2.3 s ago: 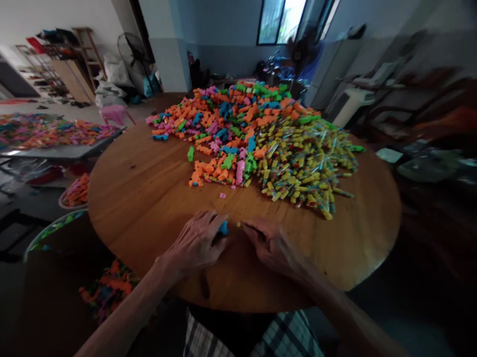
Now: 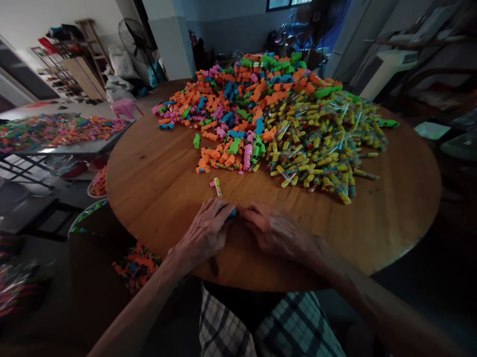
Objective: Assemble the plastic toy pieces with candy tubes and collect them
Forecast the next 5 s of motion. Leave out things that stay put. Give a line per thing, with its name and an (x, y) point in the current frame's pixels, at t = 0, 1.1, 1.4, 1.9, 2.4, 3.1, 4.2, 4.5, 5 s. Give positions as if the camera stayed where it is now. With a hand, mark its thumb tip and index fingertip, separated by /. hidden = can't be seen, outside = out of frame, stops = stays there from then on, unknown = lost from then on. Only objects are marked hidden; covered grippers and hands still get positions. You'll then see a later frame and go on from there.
blue toy gun: (233, 213) (232, 214) (225, 213) (142, 233) hidden hidden hidden hidden hidden
yellow-capped candy tube: (218, 186) (218, 186) (218, 186) (218, 186) (216, 185) (238, 200) (240, 195) stops
yellow-capped candy tube: (239, 213) hidden hidden (165, 226) hidden hidden hidden hidden hidden
yellow-capped candy tube: hidden hidden hidden hidden (342, 206) (286, 207) (277, 200) (273, 203) (264, 207)
pink toy gun: (247, 156) (247, 156) (247, 156) (247, 156) (247, 156) (247, 156) (246, 188) (245, 199) (251, 209)
left hand: (228, 219)/(239, 211) (226, 219)/(238, 211) (226, 218)/(237, 208) (140, 235)/(139, 222) (221, 188)/(213, 193) (231, 205)/(231, 207) unknown
right hand: (251, 224)/(240, 218) (242, 216)/(242, 222) (241, 228)/(240, 228) (335, 204)/(325, 197) (341, 215)/(331, 207) (298, 216)/(290, 215) (283, 205)/(277, 205) (282, 208)/(273, 205) (276, 215)/(266, 214)

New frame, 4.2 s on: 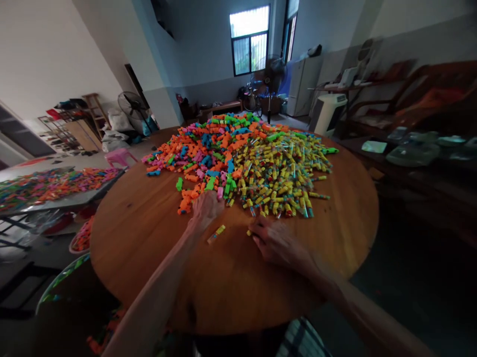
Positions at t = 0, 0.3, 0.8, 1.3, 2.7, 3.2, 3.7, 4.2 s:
yellow-capped candy tube: (216, 234) (216, 234) (216, 234) (216, 234) (216, 234) (216, 235) (234, 225) (234, 232)
yellow-capped candy tube: (251, 232) (248, 235) (240, 241) (237, 242) (209, 259) (103, 266) hidden hidden
pink toy gun: (221, 225) (220, 236) (227, 245) (228, 244) (191, 269) (83, 302) hidden hidden
orange toy gun: (185, 206) (185, 206) (185, 206) (185, 206) (185, 206) (185, 206) (175, 207) hidden
right hand: (256, 236)/(252, 236) (254, 239)/(249, 237) (250, 248)/(243, 247) (251, 251)/(240, 248) (233, 243)/(226, 239) (228, 244)/(218, 240) (231, 234)/(231, 240) (239, 238)/(235, 239)

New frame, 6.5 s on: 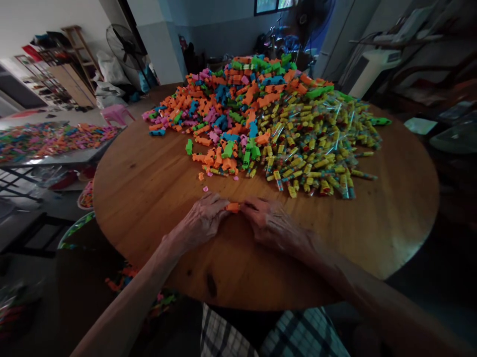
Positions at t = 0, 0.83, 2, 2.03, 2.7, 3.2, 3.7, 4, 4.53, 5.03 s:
right hand: (253, 217)/(240, 213) (247, 222)/(240, 220) (191, 185)/(198, 177) (192, 186)/(197, 177) (231, 187)/(234, 183) (242, 179)/(237, 172) (246, 170)/(244, 164) (249, 169)/(245, 162) (236, 176)/(235, 176) (234, 173)/(234, 175)

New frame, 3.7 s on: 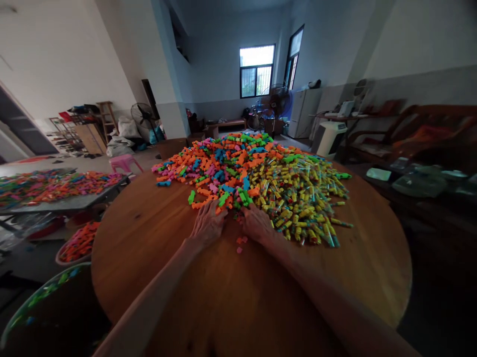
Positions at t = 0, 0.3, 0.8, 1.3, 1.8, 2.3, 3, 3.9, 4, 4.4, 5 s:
bunch of small plastic bits: (241, 242) (241, 242) (241, 242) (241, 242) (234, 234) stops
left hand: (224, 219)/(228, 213) (218, 211)/(223, 205) (218, 212)/(221, 205) (218, 212)/(221, 205) (217, 211)/(224, 208) (232, 226)/(236, 223) (227, 222)/(237, 215) (227, 223)/(233, 208) stops
right hand: (245, 220)/(242, 213) (246, 218)/(243, 212) (236, 225)/(234, 224) (233, 222)/(233, 224) (243, 235)/(239, 231) (247, 226)/(239, 213) (251, 225)/(240, 210) (242, 223)/(235, 217) (241, 223)/(235, 217) (241, 222)/(234, 213) (244, 222)/(235, 211)

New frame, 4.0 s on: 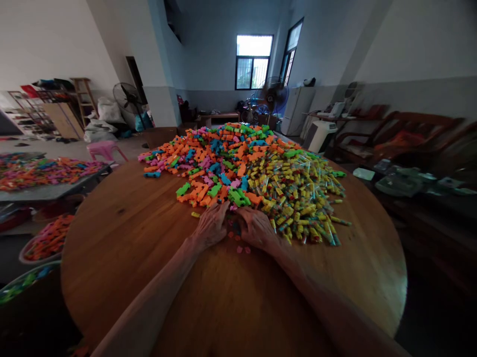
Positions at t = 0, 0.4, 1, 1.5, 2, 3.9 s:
bunch of small plastic bits: (236, 233) (237, 233) (237, 234) (238, 233) (235, 235) outside
left hand: (224, 221)/(231, 204) (223, 221)/(233, 202) (223, 222)/(233, 202) (224, 223)/(233, 203) (221, 223)/(230, 208) (337, 353)/(353, 351)
right hand: (241, 220)/(233, 214) (241, 219)/(232, 209) (243, 220)/(234, 207) (245, 220)/(237, 208) (240, 234)/(231, 218) outside/(306, 341)

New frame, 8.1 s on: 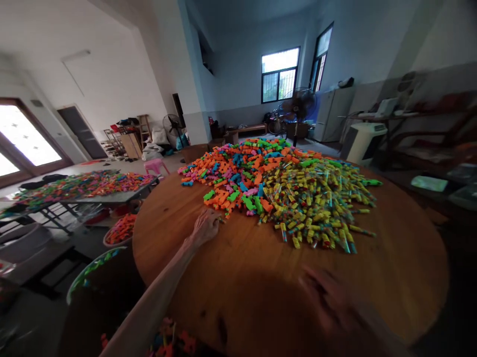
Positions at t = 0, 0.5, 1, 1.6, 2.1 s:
left hand: (216, 222)/(224, 219) (211, 228)/(217, 228) stops

